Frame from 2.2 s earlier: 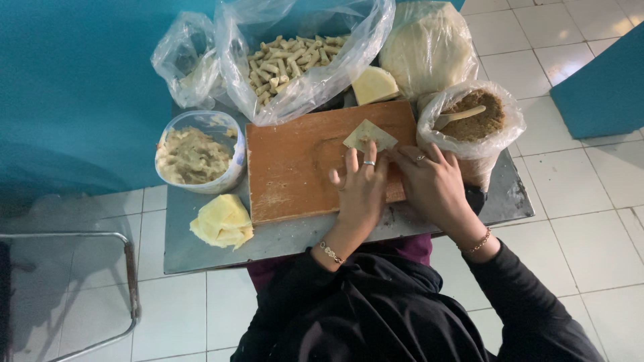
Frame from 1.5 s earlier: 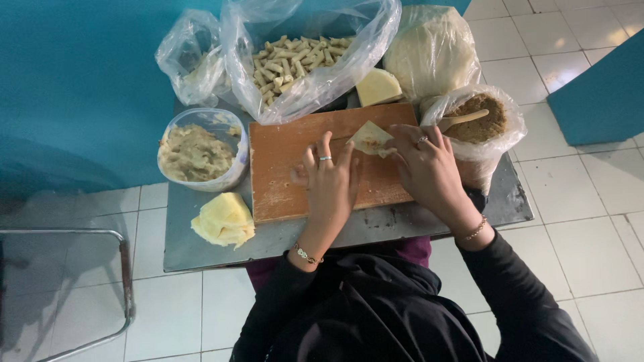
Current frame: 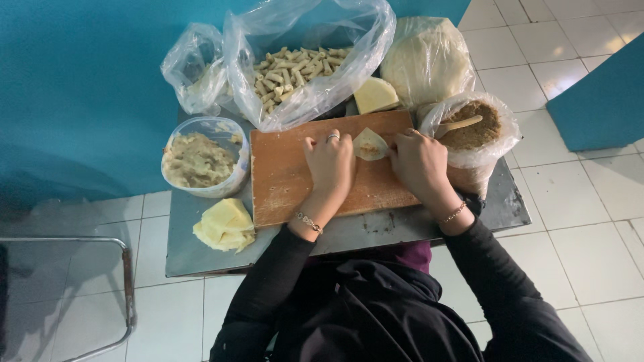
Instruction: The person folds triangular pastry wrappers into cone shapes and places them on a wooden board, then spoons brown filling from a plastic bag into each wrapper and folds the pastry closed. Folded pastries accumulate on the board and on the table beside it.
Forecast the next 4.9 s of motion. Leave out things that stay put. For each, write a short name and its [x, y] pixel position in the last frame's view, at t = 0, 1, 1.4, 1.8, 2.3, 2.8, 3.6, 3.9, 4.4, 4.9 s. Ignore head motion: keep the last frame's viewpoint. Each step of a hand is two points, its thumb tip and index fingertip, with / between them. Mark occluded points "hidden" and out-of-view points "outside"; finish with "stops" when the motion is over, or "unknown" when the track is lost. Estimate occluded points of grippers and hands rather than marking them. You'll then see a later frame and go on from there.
left hand: [343, 143]/[344, 148] [353, 138]/[359, 126] [357, 141]/[370, 124] [362, 145]/[370, 135] [363, 139]/[363, 138] [353, 142]/[359, 139] [366, 145]/[365, 134] [362, 143]/[366, 141] stops
right hand: [389, 150]/[395, 150] [383, 144]/[388, 130] [381, 148]/[380, 118] [381, 143]/[375, 117] [383, 152]/[375, 120] [380, 160]/[379, 139] [374, 143]/[378, 136] [376, 142]/[378, 135] [378, 147]/[375, 135] [374, 146]/[377, 141]

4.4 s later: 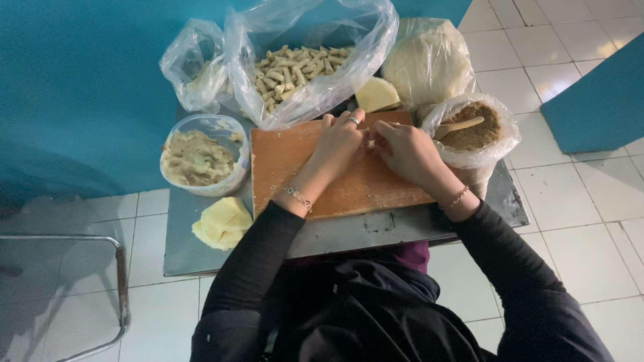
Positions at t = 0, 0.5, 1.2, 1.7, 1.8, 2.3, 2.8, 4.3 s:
filled pastry wrapper: [369, 141] [367, 140] [367, 133] [367, 133] [367, 132] [368, 127] [363, 125] hidden
thin stack of yellow pastry wrappers: [223, 220] [223, 220] [223, 220] [223, 220] [223, 220] [223, 220] [223, 220] [263, 199]
left hand: [365, 144]/[365, 138] [362, 143]/[363, 142] [362, 144]/[360, 143] [354, 141]/[353, 141] [355, 139]/[356, 139] [349, 138]/[357, 127] [319, 173]/[327, 159] [241, 206]/[234, 191]
right hand: [377, 147]/[375, 136] [373, 146]/[377, 141] [378, 143]/[372, 141] [378, 143]/[373, 138] [377, 142]/[371, 134] [377, 135]/[371, 123] [372, 127]/[370, 123] [300, 209]/[295, 190]

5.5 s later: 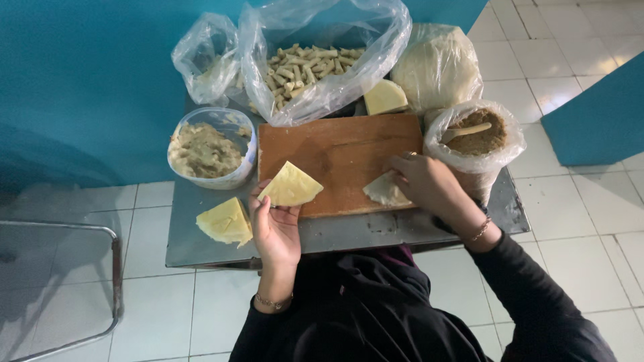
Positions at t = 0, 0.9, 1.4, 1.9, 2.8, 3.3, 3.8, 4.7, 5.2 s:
thin stack of yellow pastry wrappers: [290, 187] [293, 190] [168, 209] [154, 215] [196, 200] [242, 195] [269, 192] [334, 200] [342, 202]
triangular pastry wrapper: [385, 189] [402, 182] stops
small black cloth: hidden [455, 214] [406, 208] [210, 77] [226, 94] stops
left hand: [264, 199]/[267, 183] [268, 202]/[267, 183] [151, 240]/[135, 218] [138, 246]/[117, 226] [178, 225]/[159, 203] [224, 217]/[205, 194] [261, 218]/[228, 189] [331, 216]/[314, 185] [336, 222]/[323, 202]
right hand: [389, 176]/[389, 170] [453, 230]/[449, 212] [413, 219]/[412, 199] [222, 81]/[218, 62] unknown

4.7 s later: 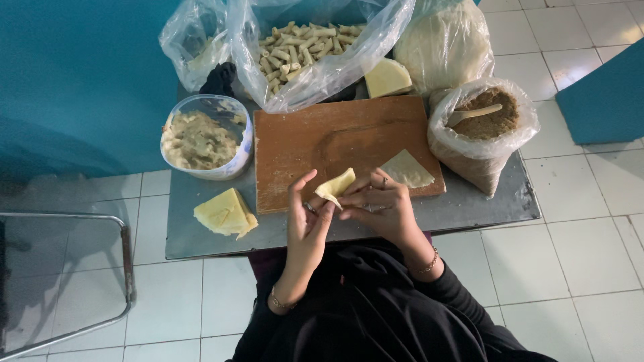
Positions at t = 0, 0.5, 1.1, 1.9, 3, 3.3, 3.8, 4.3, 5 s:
thin stack of yellow pastry wrappers: [335, 187] [343, 189] [337, 191] [297, 183] [332, 188] [336, 189] [338, 188] [337, 197] [240, 184]
triangular pastry wrapper: hidden hidden hidden [402, 157] [348, 177] stops
triangular pastry wrapper: hidden hidden hidden hidden hidden hidden hidden [360, 178] [294, 174]
left hand: [332, 204]/[315, 172] [338, 210]/[324, 189] [337, 208]/[325, 177] [279, 192]/[265, 170] [332, 202]/[316, 167] [335, 206]/[318, 166] [346, 206]/[337, 207] [323, 207]/[323, 209] [227, 198]/[223, 200]
right hand: [341, 218]/[341, 199] [348, 213]/[350, 201] [346, 209]/[347, 200] [404, 167]/[404, 159] [339, 207]/[341, 195] [349, 201]/[350, 195] [350, 206]/[349, 200] [382, 176]/[371, 174] [304, 188]/[303, 182]

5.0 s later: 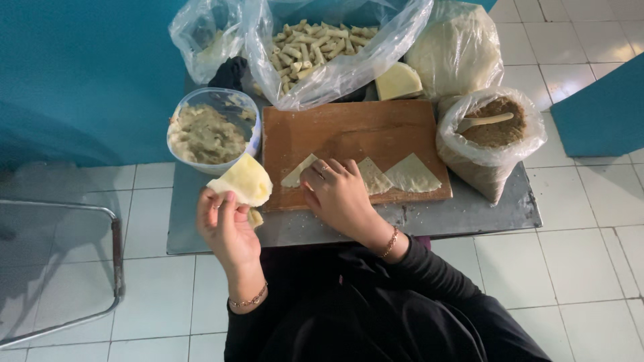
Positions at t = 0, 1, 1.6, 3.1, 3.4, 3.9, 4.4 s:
thin stack of yellow pastry wrappers: [243, 181] [299, 183] [278, 181] [292, 181] [304, 179] [383, 142] [380, 142]
triangular pastry wrapper: hidden [368, 139] [324, 133] [332, 135] stops
left hand: [229, 194]/[225, 197] [295, 189]/[279, 160] [276, 183]/[262, 157] [291, 187]/[277, 158] [298, 191]/[289, 162] [297, 188]/[282, 158] [266, 184]/[253, 160]
right hand: [307, 187]/[307, 181] [380, 129]/[376, 127] [336, 146]/[335, 142] [336, 130]/[336, 111] [329, 167]/[327, 148] [388, 136]/[393, 127] [388, 131]/[393, 122]

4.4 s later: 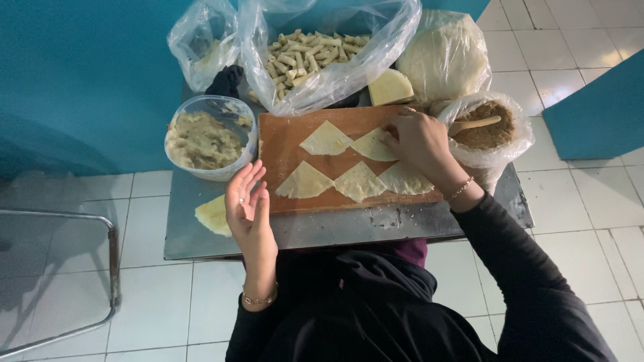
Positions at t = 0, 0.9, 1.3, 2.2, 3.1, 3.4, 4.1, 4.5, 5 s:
thin stack of yellow pastry wrappers: [375, 147] [378, 135] [374, 135] [386, 134] stops
left hand: [263, 189]/[250, 165] [260, 190]/[243, 168] [222, 192]/[202, 172] [195, 197]/[180, 184] [195, 197]/[180, 183] [193, 194]/[181, 184] [311, 213]/[314, 191] [308, 215]/[314, 192] [309, 218]/[316, 193]
right hand: [382, 135]/[387, 127] [386, 127]/[379, 111] [389, 144]/[389, 147] [249, 147]/[228, 140] [252, 145]/[228, 140] [257, 139]/[233, 131] [331, 190]/[314, 163] [332, 184]/[311, 159] [332, 192]/[304, 164]

